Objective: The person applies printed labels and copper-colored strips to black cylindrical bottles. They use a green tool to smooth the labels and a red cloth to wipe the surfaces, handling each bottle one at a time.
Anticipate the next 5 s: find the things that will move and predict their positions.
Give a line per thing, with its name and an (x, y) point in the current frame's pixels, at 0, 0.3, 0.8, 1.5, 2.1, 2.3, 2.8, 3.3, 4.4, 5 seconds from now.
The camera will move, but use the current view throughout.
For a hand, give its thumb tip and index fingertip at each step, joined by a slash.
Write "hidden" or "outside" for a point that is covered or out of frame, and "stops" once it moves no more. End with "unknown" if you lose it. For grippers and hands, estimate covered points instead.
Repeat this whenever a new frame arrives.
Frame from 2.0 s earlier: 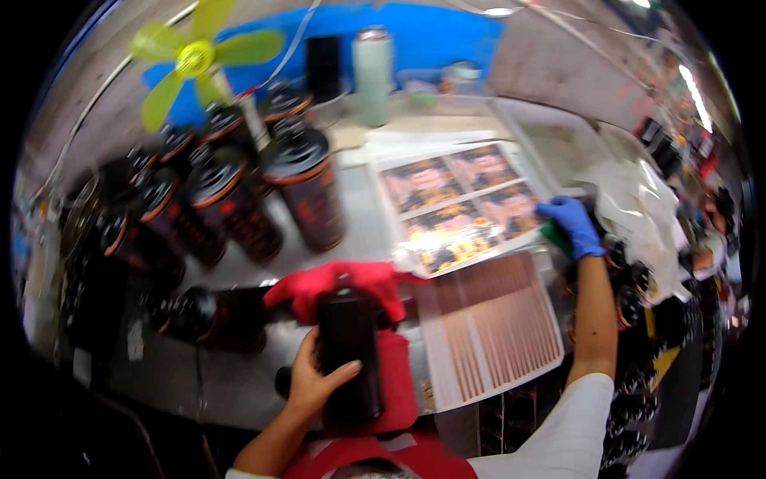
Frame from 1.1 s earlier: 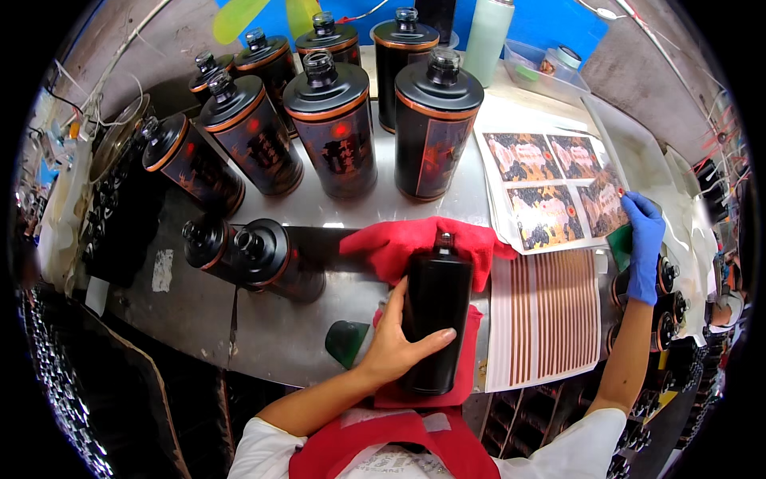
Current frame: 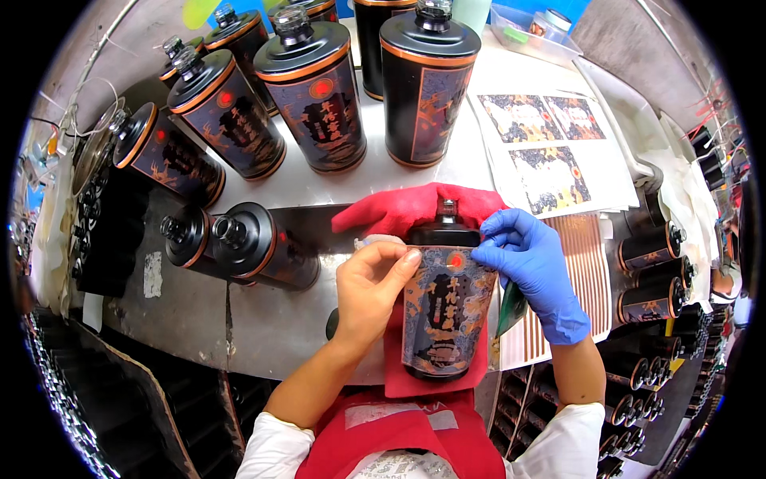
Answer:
green plastic scraper: (511, 307) (508, 302) (516, 304) (510, 318) (504, 330) (502, 341) (504, 395) (502, 395) (492, 321) (490, 307)
left hand: (414, 256)/(414, 254) (409, 254)/(409, 251) (382, 263)/(370, 232) (458, 339)/(436, 268) (449, 296)/(436, 227) (462, 271)/(465, 213) (450, 328)/(456, 271) (433, 332)/(430, 268) (440, 314)/(423, 246) (428, 281)/(403, 220)
right hand: (476, 256)/(483, 232) (476, 248)/(486, 225) (493, 250)/(500, 226) (455, 339)/(469, 286) (488, 265)/(493, 265) (482, 277)/(481, 275) (474, 345)/(478, 345) (474, 348)/(472, 344) (477, 255)/(479, 248) (516, 260)/(493, 266)

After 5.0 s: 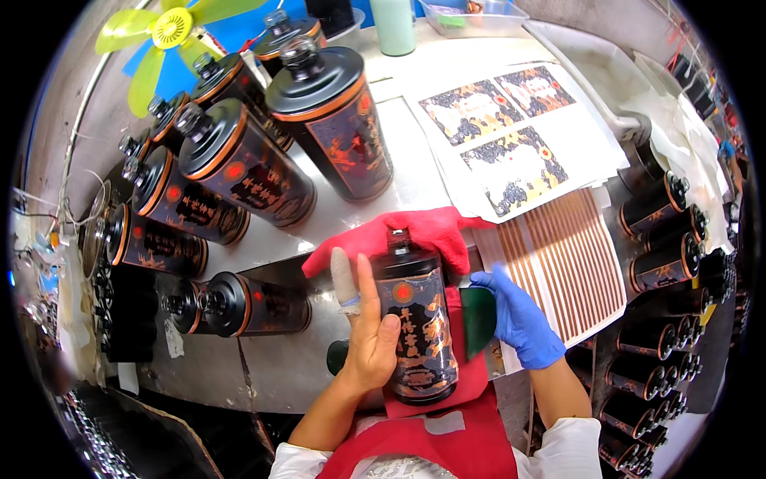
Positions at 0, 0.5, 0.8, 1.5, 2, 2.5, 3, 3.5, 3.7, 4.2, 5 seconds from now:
black cylindrical bottle: (415, 327) (429, 321) (431, 320) (423, 323) (418, 325) (420, 325) (417, 327) (414, 327) (412, 327) (414, 321) (407, 317)
green plastic scraper: (478, 319) (465, 319) (477, 330) (478, 282) (468, 321) (460, 323) (476, 334) (458, 423) (451, 434) (498, 369) (495, 349)
left hand: (394, 313)/(360, 259) (418, 315)/(399, 249) (417, 316)/(403, 248) (417, 271)/(407, 255) (420, 296)/(415, 256) (411, 284)/(411, 250) (402, 334)/(371, 279) (399, 356)/(362, 302) (404, 372)/(377, 316) (445, 392)/(446, 362) (435, 395)/(454, 382)
right hand: (496, 265)/(474, 276) (463, 315)/(456, 283) (469, 329)/(462, 300) (476, 263)/(476, 246) (438, 284)/(437, 277) (430, 281)/(434, 268) (439, 289)/(437, 294) (433, 403)/(465, 324) (423, 420)/(458, 341) (507, 317)/(478, 322) (497, 338)/(498, 318)

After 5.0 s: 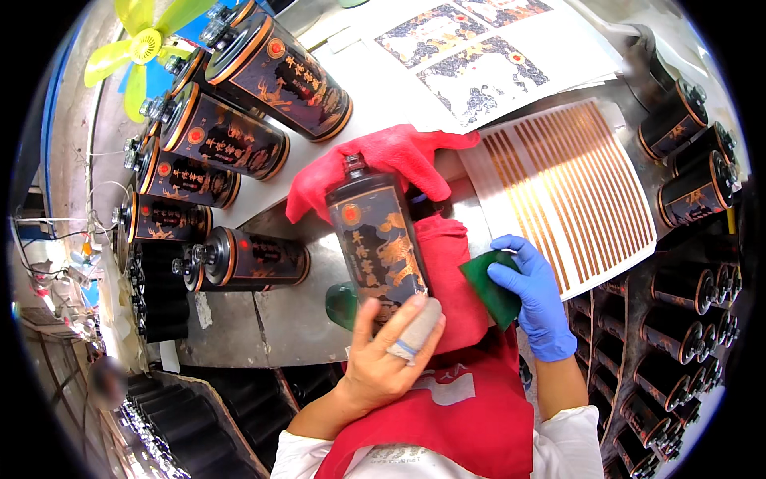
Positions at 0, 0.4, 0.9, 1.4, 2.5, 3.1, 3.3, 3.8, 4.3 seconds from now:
green plastic scraper: (492, 286) (435, 242) (441, 259) (448, 272) (432, 366) (460, 232) (421, 248) (480, 241) (465, 264)
green plastic scraper: (342, 305) (342, 305) (342, 305) (342, 305) (325, 302) (358, 247) (342, 271) (345, 282) (358, 296)
left hand: (419, 338)/(440, 323) (418, 344)/(432, 329) (430, 370)/(443, 364) (403, 337)/(377, 314) (323, 290)/(312, 279) (349, 228)/(342, 223) (343, 250)/(325, 240) (343, 266)/(332, 257) (354, 282)/(342, 273)
right hand: (491, 272)/(494, 250) (413, 265)/(433, 218) (431, 298)/(428, 224) (428, 309)/(428, 234) (423, 361)/(400, 346) (450, 210)/(456, 189) (418, 237)/(422, 197) (478, 228)/(486, 204) (461, 253)/(471, 225)

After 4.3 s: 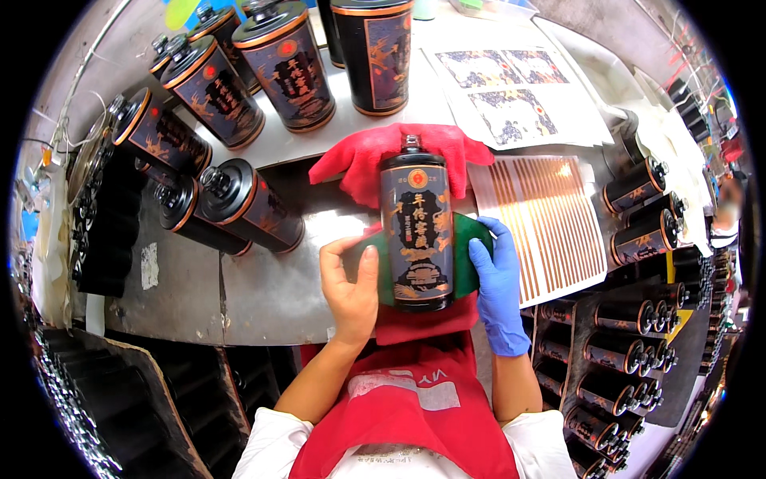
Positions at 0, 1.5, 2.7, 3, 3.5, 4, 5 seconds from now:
black cylindrical bottle: (418, 231) (393, 235) (403, 234) (414, 231) (425, 232) (416, 235) (408, 234)
printed decorative label: (419, 236) (392, 239) (409, 238) (422, 234) (440, 236) (430, 239) (429, 236)
green plastic scraper: (470, 254) (431, 211) (445, 323) (453, 146) (408, 156) (493, 336) (560, 361)
green plastic scraper: (372, 266) (320, 281) stops
copper-colored strip: hidden hidden hidden hidden hidden (491, 226) (515, 296)
left hand: (370, 252)/(357, 241) (378, 299)/(378, 283) (389, 309)/(374, 291) (401, 307)/(376, 288) (414, 311)/(384, 287) (429, 321)/(382, 226) (412, 305)/(397, 248)
right hand: (471, 242)/(479, 222) (441, 223)/(455, 208) (457, 332)/(458, 317) (451, 155)/(451, 129) (439, 198)/(420, 172) (509, 322)/(506, 323) (539, 322)/(527, 312)

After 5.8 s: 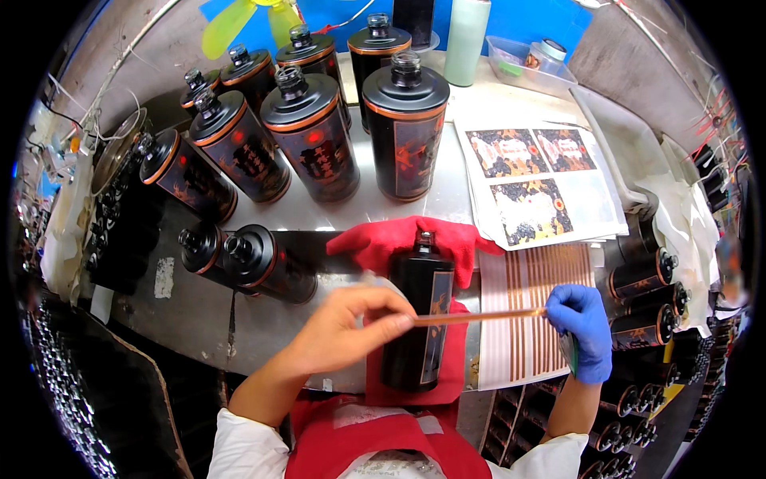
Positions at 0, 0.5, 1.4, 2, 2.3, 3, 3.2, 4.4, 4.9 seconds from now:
printed decorative label: (438, 326) (438, 326) (438, 326) (428, 306) (406, 330) hidden hidden hidden (440, 324)
green plastic scraper: (570, 351) (551, 315) (549, 309) (543, 307) (527, 315) (502, 318) (499, 316) (484, 321) (486, 337)
copper-colored strip: (479, 316) (469, 275) (471, 275) (458, 271) (439, 274) (425, 274) stops
left hand: (408, 324)/(408, 320) (402, 270)/(397, 267) (409, 266)/(391, 258) (439, 395)/(452, 345) (404, 408)/(376, 322) (415, 401)/(406, 353) (411, 375)/(435, 354) (424, 397)/(440, 357) (398, 289)/(369, 232)
right hand: (546, 311)/(546, 312) (536, 276)/(539, 281) (534, 274)/(535, 280) (528, 268)/(527, 276) (505, 274)/(506, 280) (470, 275)/(469, 277) (465, 270)/(466, 273) (452, 270)/(455, 273) (459, 289)/(457, 292)

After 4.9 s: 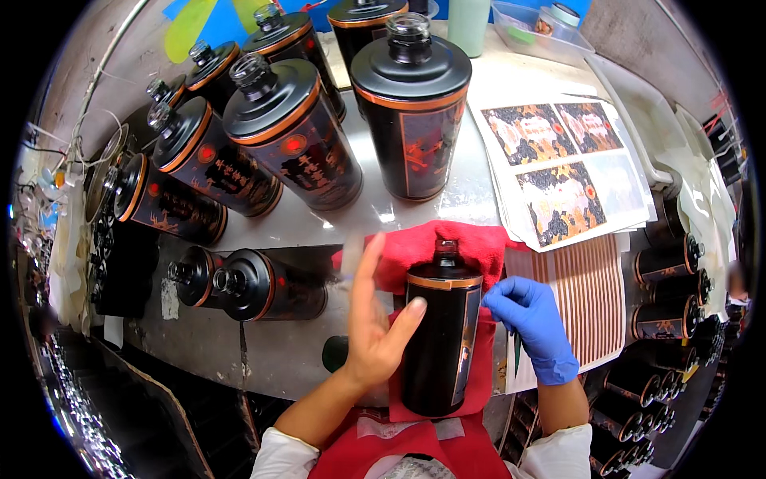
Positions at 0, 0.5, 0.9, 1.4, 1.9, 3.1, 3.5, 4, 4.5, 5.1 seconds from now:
black cylindrical bottle: (440, 339) (441, 338) (440, 338) (441, 337) (443, 337) (435, 331) (433, 326) stops
printed decorative label: (468, 344) (468, 344) (468, 344) (467, 345) (471, 336) (430, 335) (409, 313) (433, 325) (457, 337) (448, 331)
green plastic scraper: (517, 351) (514, 350) (513, 351) (513, 349) (550, 312) (496, 295) (468, 288) (470, 286) (487, 291) (514, 400)
copper-colored strip: (444, 284) (452, 284) (449, 284) (453, 285) (451, 281) (440, 268) (421, 265) (423, 265) (434, 260) (438, 260)
left hand: (420, 309)/(380, 245) (443, 274)/(404, 217) (433, 270)/(402, 216) (443, 277)/(403, 216) (479, 360)/(415, 263) (444, 409)/(428, 350) (455, 401)/(470, 369) (452, 403)/(456, 362) (442, 403)/(430, 348) (424, 380)/(414, 346)
right hand: (487, 299)/(485, 301) (483, 303)/(481, 304) (484, 302)/(482, 305) (484, 298)/(481, 303) (552, 300)/(551, 272) (495, 283)/(505, 256) (480, 278)/(493, 246) (482, 274)/(495, 245) (494, 285)/(504, 261) (539, 367)/(539, 366)

